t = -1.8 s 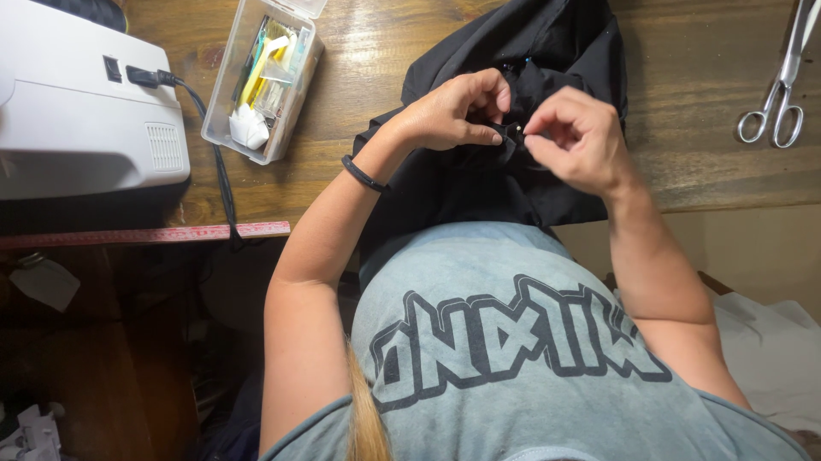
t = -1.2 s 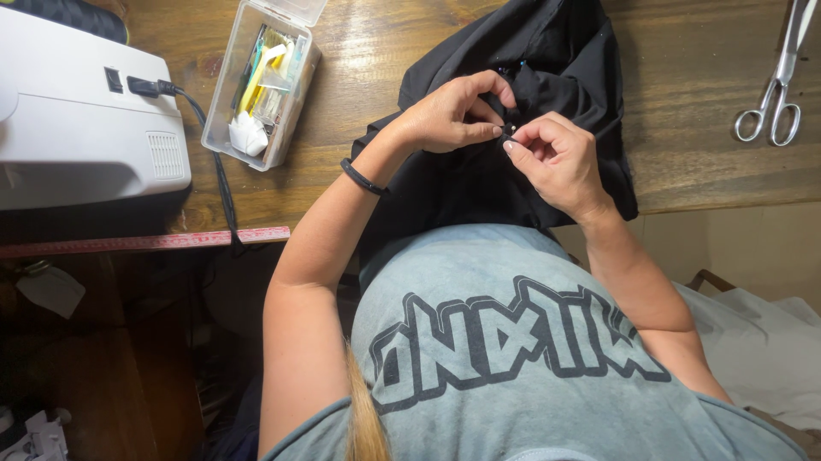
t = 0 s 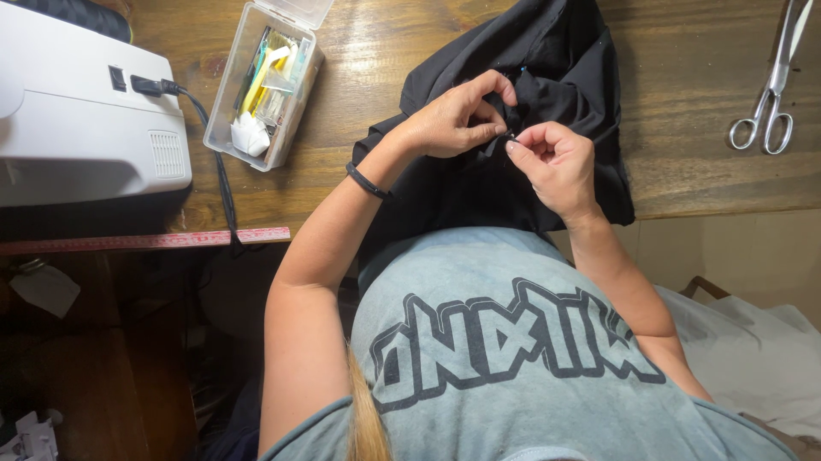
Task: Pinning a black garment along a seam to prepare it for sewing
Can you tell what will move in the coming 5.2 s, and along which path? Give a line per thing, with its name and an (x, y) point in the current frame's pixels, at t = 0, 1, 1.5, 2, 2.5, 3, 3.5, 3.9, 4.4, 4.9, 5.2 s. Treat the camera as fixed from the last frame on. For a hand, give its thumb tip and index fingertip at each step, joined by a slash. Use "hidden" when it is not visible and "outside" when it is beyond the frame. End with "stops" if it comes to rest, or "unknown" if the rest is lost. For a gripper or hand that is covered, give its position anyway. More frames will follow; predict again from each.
left hand: (497, 130)/(507, 107) (501, 152)/(502, 132) (500, 140)/(500, 143) (499, 142)/(494, 147) (502, 138)/(496, 148) (500, 140)/(493, 149) (502, 139)/(501, 145) (499, 141)/(498, 146) (495, 137)/(500, 140) (491, 142)/(501, 137) (498, 145)/(503, 140)
right hand: (509, 144)/(516, 145) (505, 154)/(509, 141) (504, 147)/(508, 137) (510, 154)/(508, 142) (512, 137)/(517, 136) (541, 120)/(546, 122) (511, 142)/(511, 139) (514, 129)/(518, 118) (509, 129)/(504, 138) (504, 142)/(499, 151) (508, 132)/(512, 124)

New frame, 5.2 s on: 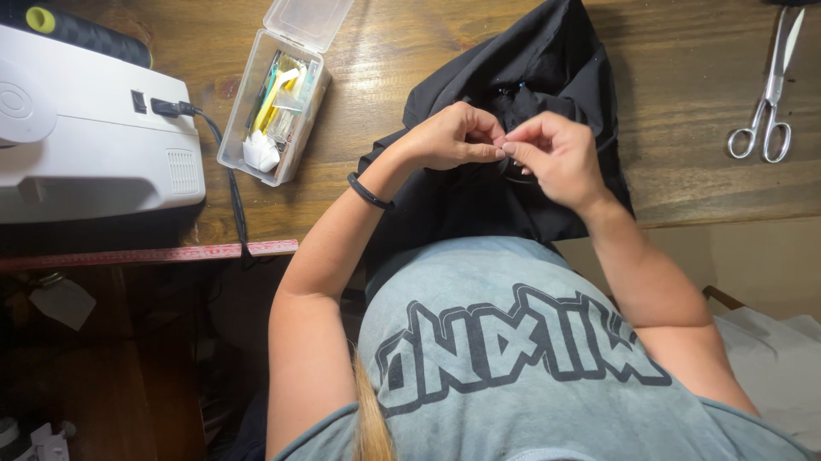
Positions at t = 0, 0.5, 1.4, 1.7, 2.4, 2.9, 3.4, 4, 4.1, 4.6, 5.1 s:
left hand: (498, 155)/(503, 150) (494, 152)/(496, 133) (491, 156)/(479, 128) (496, 182)/(493, 140) (504, 187)/(485, 175) (499, 187)/(494, 172) (497, 189)/(502, 174) (524, 152)/(520, 147) (522, 156)/(520, 147) (529, 161)/(521, 141) (529, 145)/(526, 145)
right hand: (508, 142)/(512, 135) (493, 150)/(493, 128) (489, 174)/(495, 138) (512, 185)/(497, 140) (526, 155)/(525, 148) (534, 147)/(536, 151) (526, 155)/(516, 151) (542, 146)/(550, 129) stops

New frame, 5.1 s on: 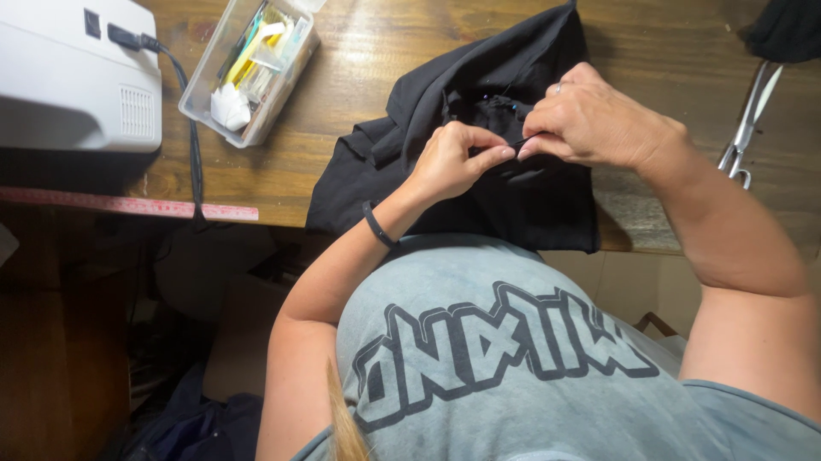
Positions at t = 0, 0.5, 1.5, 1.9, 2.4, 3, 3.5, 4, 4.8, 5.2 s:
white-headed sewing pin: hidden hidden hidden (502, 137) (499, 151) (503, 162) (507, 173) (507, 173) hidden hidden
left hand: (512, 152)/(509, 152) (503, 155)/(503, 143) (500, 147)/(502, 138) (499, 156)/(500, 149) (498, 158)/(498, 154) (503, 175)/(504, 163) (507, 184)/(508, 164) (506, 199)/(504, 183) (505, 177)/(517, 171) (513, 200)/(525, 177)
right hand: (523, 155)/(538, 142) outside outside (512, 134)/(518, 133) (502, 141)/(514, 140) (501, 143)/(504, 137) (537, 131)/(527, 125) (546, 152)/(560, 121) (615, 169)/(632, 162) (538, 173)/(543, 156)

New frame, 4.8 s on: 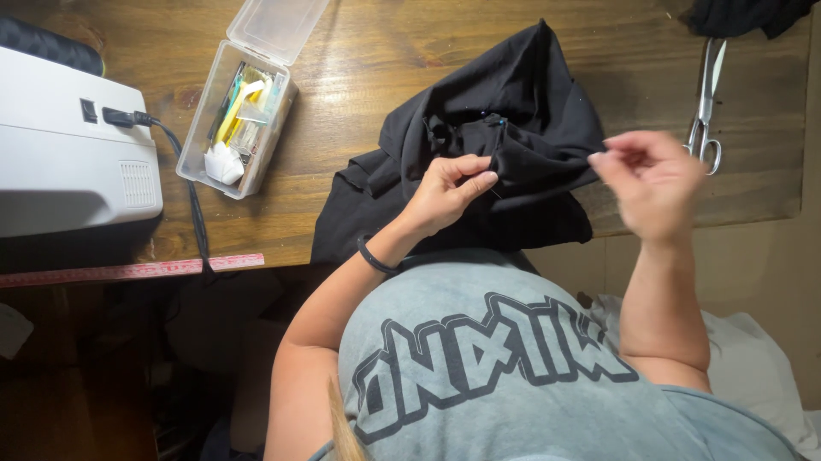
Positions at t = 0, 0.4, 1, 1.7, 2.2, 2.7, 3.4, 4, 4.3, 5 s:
left hand: (495, 176)/(505, 169) (507, 197)/(513, 173) (504, 193)/(518, 158) (503, 185)/(520, 159) (527, 174)/(526, 150) (528, 184)/(530, 146) (523, 167)/(515, 141) (524, 172)/(520, 158) stops
right hand: (596, 151)/(610, 142) (524, 168)/(526, 151) (520, 172)/(511, 155) (528, 167)/(534, 155) (537, 162)/(541, 151) (532, 163)/(538, 147) (535, 158)/(535, 144) (531, 157)/(545, 138) (528, 160)/(530, 146) (529, 155)/(534, 140)

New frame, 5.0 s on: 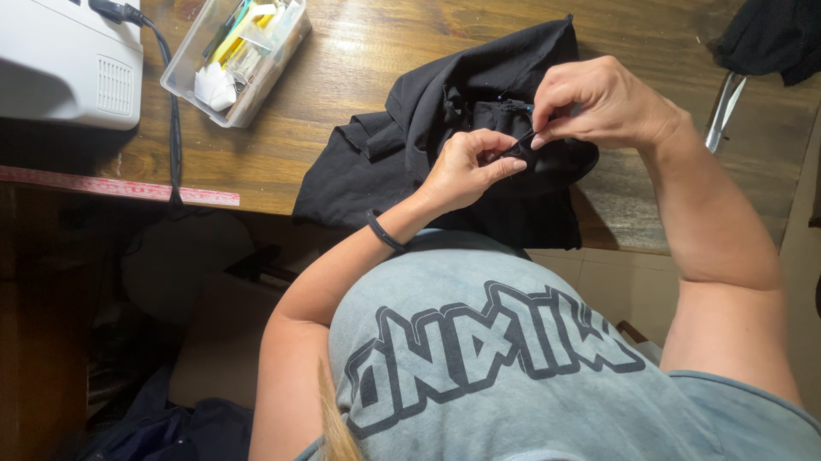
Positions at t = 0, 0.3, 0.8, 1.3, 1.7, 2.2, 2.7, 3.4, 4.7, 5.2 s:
left hand: (523, 165)/(517, 153) (521, 163)/(519, 150) (518, 159)/(515, 149) (505, 162)/(515, 144) (507, 159)/(514, 142) (515, 124)/(508, 140) (504, 128)/(501, 135) (500, 138)/(501, 140) (519, 131)/(522, 128) (504, 135)/(505, 131)
right hand: (531, 148)/(540, 133) (521, 144)/(532, 137) (525, 147)/(527, 137) (517, 158)/(520, 152) (520, 150)/(523, 147) (579, 137)/(580, 131) (600, 131)/(607, 130) (600, 157)/(605, 150) unknown

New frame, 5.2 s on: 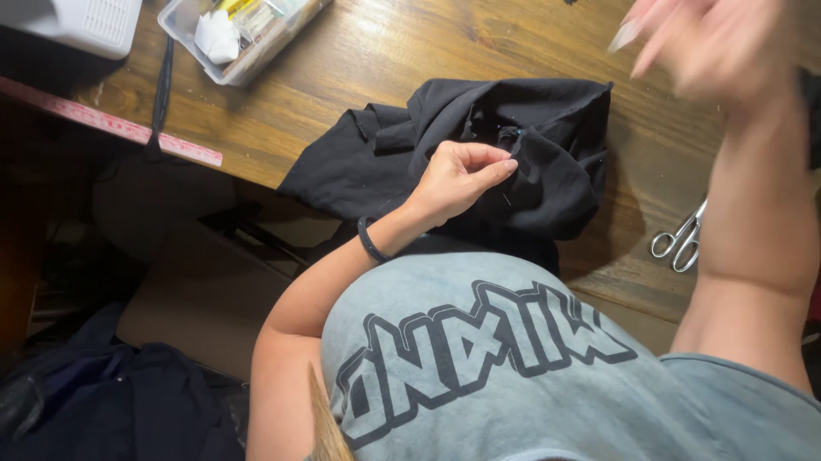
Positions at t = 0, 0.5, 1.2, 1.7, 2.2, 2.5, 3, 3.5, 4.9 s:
white-headed sewing pin: hidden (515, 185) hidden hidden hidden hidden hidden (480, 187) (480, 187)
left hand: (511, 165)/(512, 161) (505, 172)/(512, 169) (515, 170)/(521, 165) (509, 172)/(492, 147) (504, 174)/(486, 153) (511, 178)/(489, 155) (505, 173)/(485, 154) (510, 187)/(491, 145) (509, 178)/(491, 140)
right hand: (605, 73)/(607, 90) (523, 163)/(531, 164) (522, 173)/(515, 173) (515, 185)/(498, 165) (521, 212)/(501, 172) (520, 201)/(507, 172) (520, 194)/(514, 164) (518, 181)/(516, 173) (527, 196)/(485, 155)

